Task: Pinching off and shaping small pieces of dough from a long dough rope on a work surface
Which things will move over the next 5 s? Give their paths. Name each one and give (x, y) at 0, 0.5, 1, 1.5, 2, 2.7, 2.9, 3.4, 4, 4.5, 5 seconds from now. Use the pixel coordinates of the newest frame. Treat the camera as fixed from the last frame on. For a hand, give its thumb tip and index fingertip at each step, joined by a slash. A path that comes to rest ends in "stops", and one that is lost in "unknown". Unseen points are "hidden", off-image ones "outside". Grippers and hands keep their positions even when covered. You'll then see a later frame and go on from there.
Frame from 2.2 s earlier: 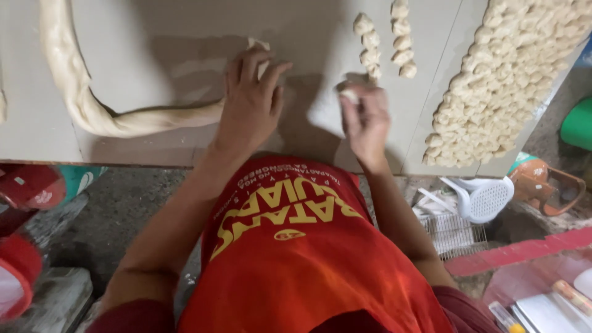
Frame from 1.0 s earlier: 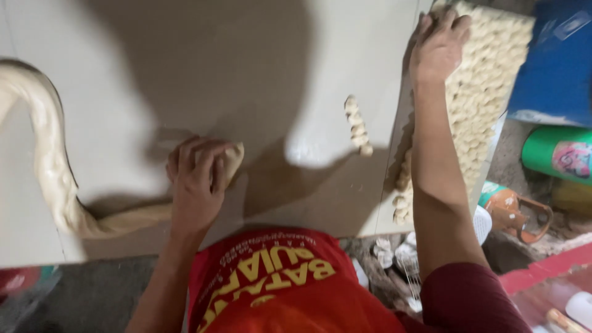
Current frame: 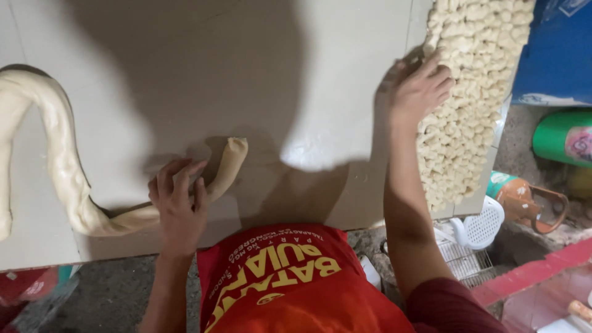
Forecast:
long dough rope: (83, 215) (92, 208) (124, 190) (125, 158) (90, 212) (120, 210) (122, 210) (109, 201) (113, 205) (121, 205) (135, 210)
left hand: (199, 177)/(204, 165) (182, 195)/(149, 163) (212, 196)/(194, 158) (217, 121)/(206, 141) (154, 186)/(118, 166) (187, 150)/(153, 131) (197, 164)/(159, 137) (168, 140)/(152, 144) (171, 141)/(160, 143) (181, 143)/(151, 128) (220, 199)/(212, 185)
right hand: (399, 66)/(440, 52) (275, 143)/(270, 136) (305, 125)/(302, 119) (283, 61)/(282, 31) (314, 177)/(336, 135) (317, 103)/(337, 67) (300, 150)/(319, 109) (315, 201)/(337, 172) (314, 202)/(337, 171) (321, 198)/(340, 168) (313, 120)/(348, 83)

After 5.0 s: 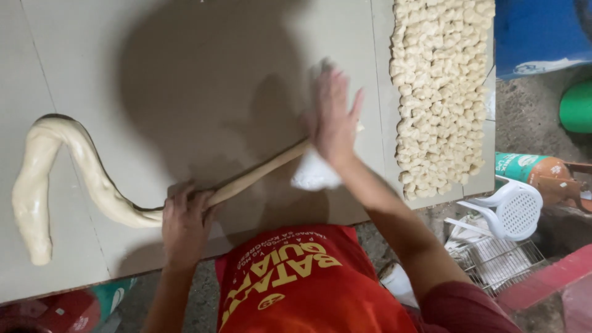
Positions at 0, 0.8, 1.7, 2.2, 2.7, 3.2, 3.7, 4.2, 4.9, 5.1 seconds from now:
long dough rope: (139, 218) (102, 241) (125, 241) (105, 228) (118, 251) (125, 253) (117, 252) (120, 247) (118, 249) (116, 250)
small dough piece: hidden hidden hidden hidden hidden hidden (328, 168) (329, 121) stops
left hand: (219, 204)/(209, 191) (161, 234)/(134, 227) (217, 228)/(201, 204) (164, 226)/(149, 250) (283, 191)/(282, 167) (317, 160)/(329, 158) (316, 167)/(321, 179) (315, 169)/(314, 162) (305, 165)/(311, 175) (303, 169)/(303, 190)
right hand: (296, 120)/(319, 78) (316, 198)/(334, 160) (310, 214)/(315, 176) (302, 125)/(319, 82) (338, 173)/(344, 158) (326, 180)/(328, 149) (312, 167)/(316, 155) (319, 126)/(324, 120) (308, 162)/(308, 152) (304, 164)/(308, 161)

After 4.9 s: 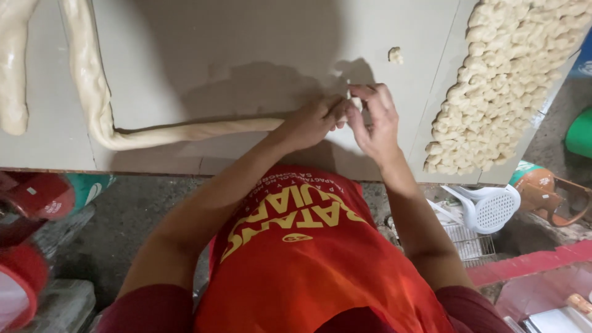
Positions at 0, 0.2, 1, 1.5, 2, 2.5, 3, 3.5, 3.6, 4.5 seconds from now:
small dough piece: (355, 104) (361, 112) (405, 100) (391, 69) stops
small dough piece: hidden hidden hidden (354, 106) (363, 111) (396, 109) (388, 84) stops
small dough piece: hidden hidden hidden hidden hidden hidden (350, 113) (360, 98) (353, 97) (381, 99)
left hand: (346, 105)/(346, 118) (350, 106)/(339, 131) (327, 99)/(324, 84) (347, 110)/(339, 128) (346, 125)/(349, 135) (320, 112)/(317, 91) (343, 121)/(336, 137) (339, 126)/(339, 128) (332, 115)/(332, 104) (330, 130)/(336, 139)
right hand: (348, 103)/(350, 91) (342, 104)/(347, 102) (382, 86)/(393, 94) (344, 107)/(347, 92) (349, 94)/(356, 103) (377, 103)/(381, 110) (344, 113)/(346, 99) (341, 92)/(353, 97) (332, 96)/(349, 94) (331, 115)/(334, 119)

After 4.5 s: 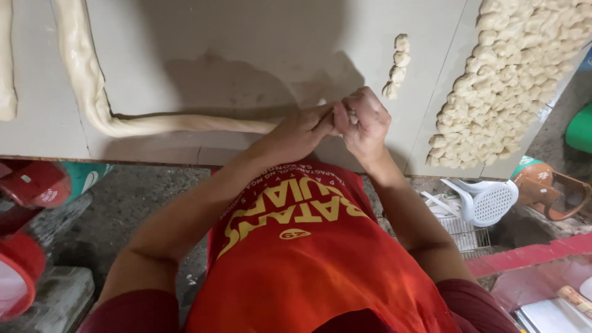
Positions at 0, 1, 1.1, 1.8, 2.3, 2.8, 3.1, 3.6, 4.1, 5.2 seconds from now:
small dough piece: (352, 117) (379, 104) stops
small dough piece: hidden hidden hidden (336, 69) (325, 89) (330, 63) (347, 52) (379, 32) stops
small dough piece: hidden hidden hidden hidden hidden hidden hidden hidden (320, 98) (366, 49)
left hand: (336, 122)/(342, 131) (317, 96)/(309, 94) (320, 99)/(319, 102) (312, 99)/(312, 114) (302, 95)/(309, 94) (290, 92)/(291, 87) (287, 101)/(272, 59) (292, 85)/(288, 97) (300, 94)/(305, 118) (292, 102)/(303, 106)
right hand: (336, 106)/(339, 110) (382, 94)/(396, 101) (385, 98)/(387, 96) (323, 62)/(331, 73) (314, 81)/(316, 88) (316, 64)/(327, 47) (315, 138)/(309, 111) (326, 81)/(329, 58) (303, 92)/(307, 85) (296, 99)/(299, 92)

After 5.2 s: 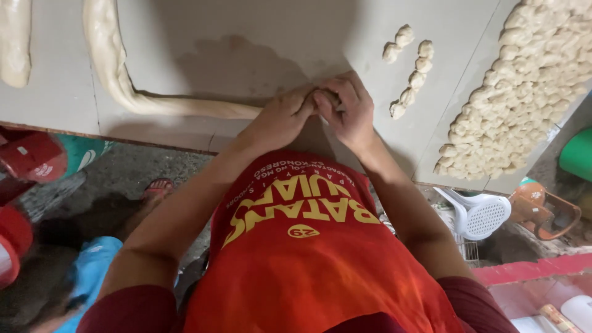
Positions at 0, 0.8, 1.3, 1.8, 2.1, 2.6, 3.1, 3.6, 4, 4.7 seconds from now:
long dough rope: (128, 100) (126, 97) (126, 99) (126, 94) (127, 92) (123, 84) (125, 78) (120, 78) (118, 73) (125, 69)
small dough piece: (333, 100) (390, 66) stops
small dough piece: hidden hidden (332, 103) (369, 98) (381, 95) (405, 86) stops
small dough piece: hidden hidden hidden hidden hidden (328, 93) (384, 109) hidden hidden (406, 107)
left hand: (316, 96)/(324, 102) (306, 92)/(300, 79) (319, 106)/(321, 111) (287, 99)/(284, 74) (301, 101)/(297, 94) (308, 111)/(307, 118) (276, 86)/(278, 52) (282, 89)/(284, 66) (282, 92)/(286, 74) (283, 88)/(288, 74)
right hand: (319, 94)/(323, 87) (357, 78)/(378, 68) (317, 85)/(322, 90) (357, 96)/(364, 97) (324, 98)/(346, 83) (311, 74)/(320, 85) (378, 103)/(392, 102) (372, 59)/(413, 52) (413, 45)/(413, 44) (452, 80)/(457, 79)

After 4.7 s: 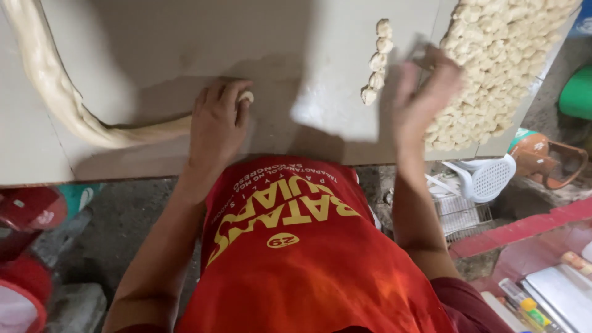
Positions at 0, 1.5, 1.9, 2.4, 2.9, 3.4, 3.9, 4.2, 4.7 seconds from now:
long dough rope: (74, 118) (58, 89) (56, 86) (60, 95) (117, 45) (116, 42) (95, 71) (101, 110) (47, 124)
small dough piece: (384, 28) (435, 73) hidden hidden hidden hidden hidden hidden hidden
small dough piece: (384, 44) (433, 86) hidden hidden hidden hidden hidden hidden hidden
small dough piece: (378, 62) (424, 98) hidden hidden hidden hidden hidden hidden hidden
left hand: (242, 100)/(244, 85) (144, 158)/(119, 119) (144, 151)/(122, 113) (129, 139)/(116, 123) (226, 133)/(231, 85) (231, 91)/(229, 30) (199, 118)/(185, 88) (185, 132)/(170, 101) (127, 121)/(115, 128)
right hand: (408, 59)/(413, 57) (400, 129)/(400, 125) (388, 93)/(426, 72) (190, 125)/(181, 109) (360, 87)/(366, 75) (321, 117)/(340, 81) unknown

